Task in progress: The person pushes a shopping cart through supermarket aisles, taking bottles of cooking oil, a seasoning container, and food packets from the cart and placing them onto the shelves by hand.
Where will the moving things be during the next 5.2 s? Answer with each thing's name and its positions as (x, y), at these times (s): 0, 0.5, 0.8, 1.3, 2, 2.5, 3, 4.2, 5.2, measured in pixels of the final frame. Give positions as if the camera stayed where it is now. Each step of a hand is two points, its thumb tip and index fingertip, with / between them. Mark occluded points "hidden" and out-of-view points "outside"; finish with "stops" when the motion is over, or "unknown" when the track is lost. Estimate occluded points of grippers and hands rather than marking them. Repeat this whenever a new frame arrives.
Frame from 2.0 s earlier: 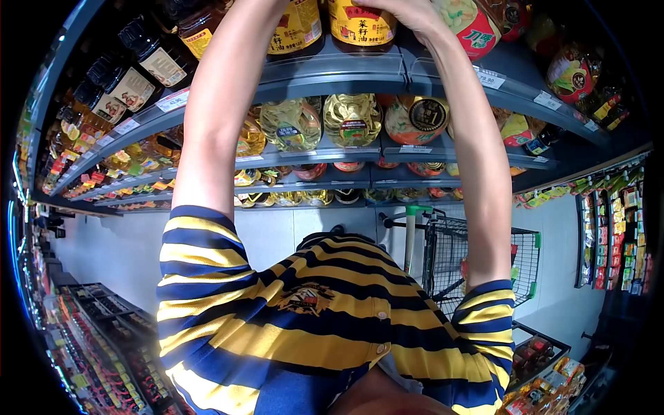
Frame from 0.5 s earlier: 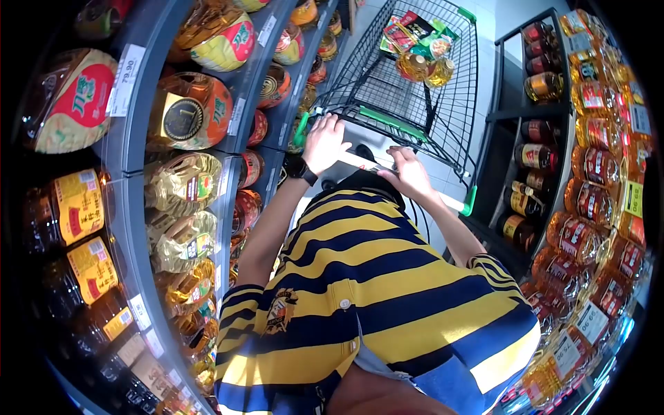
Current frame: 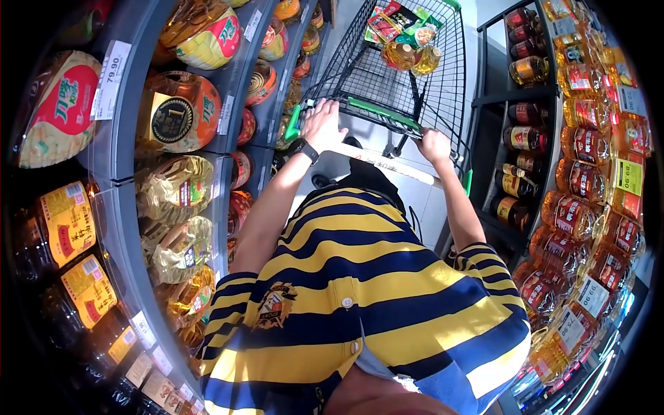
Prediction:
wire shopping cart with green trim: (399, 88) (392, 83) (386, 66) (399, 37) (419, 8) (418, 1) outside outside outside
left hand: (343, 129)/(334, 102) (338, 115)/(332, 97) (342, 106)/(334, 92) (354, 73)/(346, 64) (372, 34)/(364, 27) (369, 30)/(363, 22) (364, 28)/(358, 23) (364, 11)/(361, 7) outside
right hand: (414, 141)/(422, 132) (410, 132)/(419, 129) (412, 121)/(422, 121) (423, 94)/(432, 91) (433, 59)/(443, 59) (432, 55)/(441, 55) (427, 52)/(437, 52) (426, 36)/(437, 38) (436, 15)/(445, 18)

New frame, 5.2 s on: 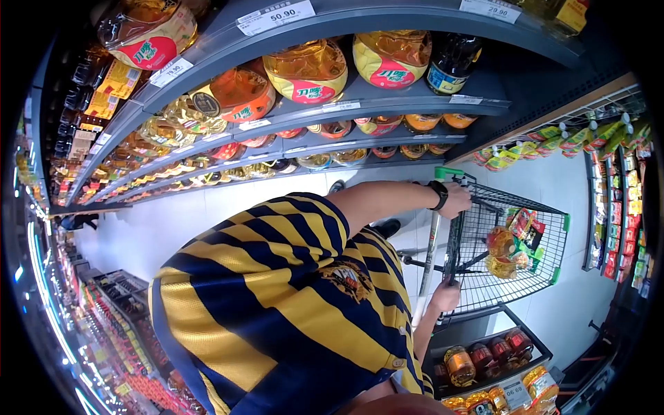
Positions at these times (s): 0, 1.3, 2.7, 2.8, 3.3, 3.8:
wire shopping cart with green trim: (496, 247) (480, 241) stops
left hand: (454, 209)/(458, 206) (440, 204)/(446, 201) (445, 202)/(449, 198) (444, 202)/(448, 198) (445, 203)/(449, 200) (439, 208)/(443, 206)
right hand: (449, 275)/(450, 285) (433, 270)/(435, 278) (437, 268)/(437, 278) (437, 268)/(437, 277) (437, 269)/(439, 278) (432, 276)/(435, 283)

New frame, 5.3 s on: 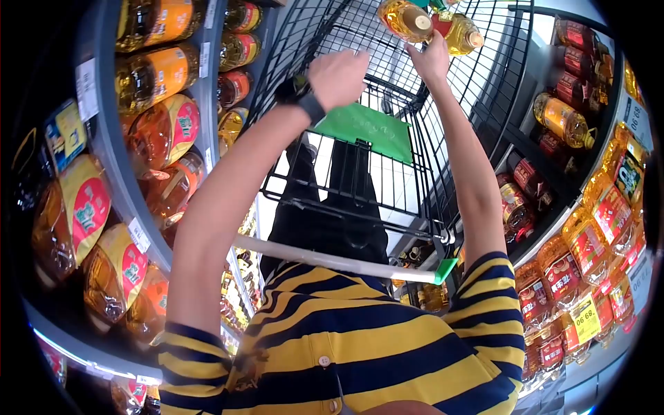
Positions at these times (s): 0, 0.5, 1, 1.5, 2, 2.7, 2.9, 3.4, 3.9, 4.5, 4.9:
Knife oil jug with red label and wide gold cap: (406, 20) (415, 25) (404, 31) (403, 78) (400, 369) (166, 373) (160, 371) (151, 387) outside outside (102, 412)
left hand: (360, 84)/(356, 62) (398, 25)/(412, 3) (396, 31)/(398, 11) (386, 94)/(389, 62) (314, 313)/(372, 229) (190, 380)/(168, 339) (179, 375)/(164, 330) (175, 385)/(152, 343) (181, 410)/(130, 404) (124, 410)/outside (111, 389)/(117, 408)
right hand: (407, 46)/(432, 32) (406, 35)/(432, 20) (393, 46)/(414, 24) (394, 92)/(417, 65) outside/(544, 379) outside/(143, 401) (132, 412)/(127, 389) outside unknown

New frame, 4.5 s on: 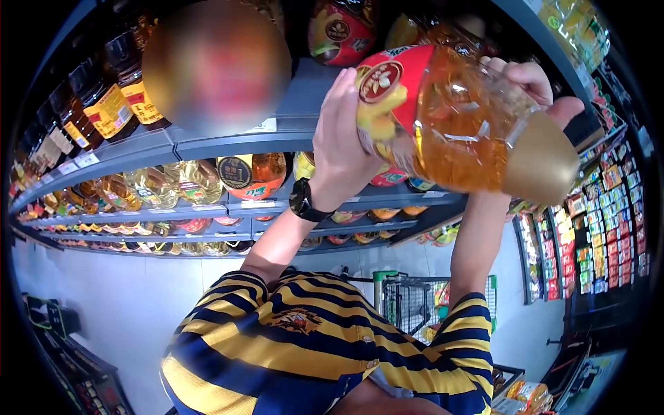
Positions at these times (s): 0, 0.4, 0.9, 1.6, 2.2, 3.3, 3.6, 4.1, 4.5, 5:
wire shopping cart with green trim: (425, 306) (425, 306) (425, 306) (425, 306) (425, 306) (425, 306) (425, 306) (425, 306) (425, 306) (443, 323)
Knife oil jug with red label and wide gold cap: (456, 119) (402, 60) (359, 48) (353, 52) (350, 56) (349, 64) (348, 64) (359, 61) (354, 50) (354, 50)
left hand: (392, 130)/(356, 78) (365, 108)/(322, 38) (362, 77)/(318, 32) (368, 12)/(345, 1) (363, 10)/outside (369, 7)/(345, 0) (373, 7)/(348, 0) (374, 30)/(326, 9) (424, 275)/(438, 261) (394, 308)/(404, 300)
right hand: (578, 116)/(516, 77) (496, 35)/(446, 21) outside/(399, 10) outside/(395, 8) outside/(392, 4) (389, 20)/(402, 18) (381, 26)/(402, 22) (410, 212)/(432, 191) (415, 307)/(431, 305) (396, 345)/(409, 347)

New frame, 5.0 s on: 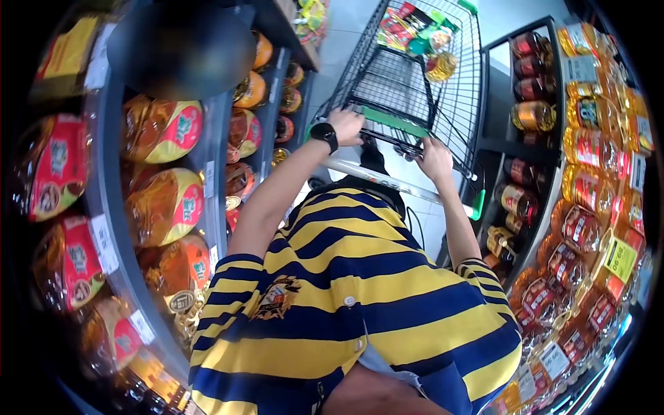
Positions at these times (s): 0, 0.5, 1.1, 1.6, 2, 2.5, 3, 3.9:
wire shopping cart with green trim: (410, 93) (411, 80) (417, 41) (414, 28) (411, 20) (411, 12) (420, 3) (419, 28)
left hand: (361, 141)/(356, 122) (367, 118)/(359, 113) (379, 79)/(370, 78) (378, 57)/(374, 58) (377, 46)/(374, 47) (376, 34)/(374, 35) (381, 18)/(378, 18) (388, 18)/(378, 14)
right hand: (411, 155)/(424, 140) (416, 132)/(428, 136) (430, 93)/(437, 97) (436, 78)/(441, 77) (430, 68)/(437, 67) (425, 55)/(438, 58) (433, 38)/(439, 38) (432, 18)/(436, 26)

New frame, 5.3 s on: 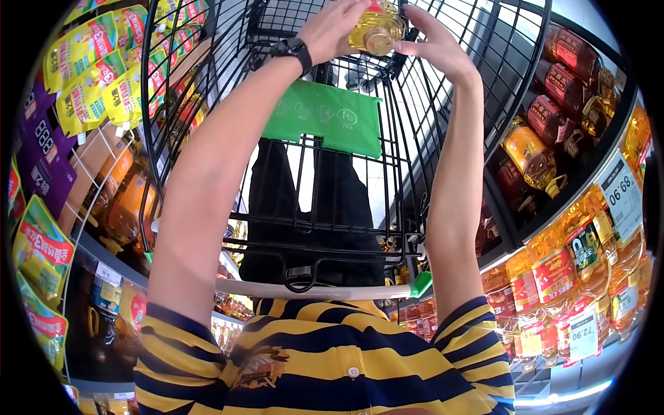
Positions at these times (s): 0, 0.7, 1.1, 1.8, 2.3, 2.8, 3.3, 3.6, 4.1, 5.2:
pale yellow oil bottle with red and yellow label: (377, 28) (379, 29) (388, 38) (411, 107) (218, 197) (96, 283) (75, 214) (55, 221) (51, 199) (58, 193)
left hand: (365, 43)/(374, 0) (358, 30)/outside (347, 51)/(367, 13) outside outside/(143, 403) outside (129, 369)/(111, 377) (101, 346)/(93, 357) (83, 323)/(77, 330) (68, 294)/(64, 294)
right hand: (394, 45)/(402, 8) (379, 38)/(388, 30) (382, 63)/(392, 59) outside outside outside (94, 395)/(95, 370) (76, 371)/(76, 350) (45, 316)/(47, 297) (44, 310)/(37, 278)

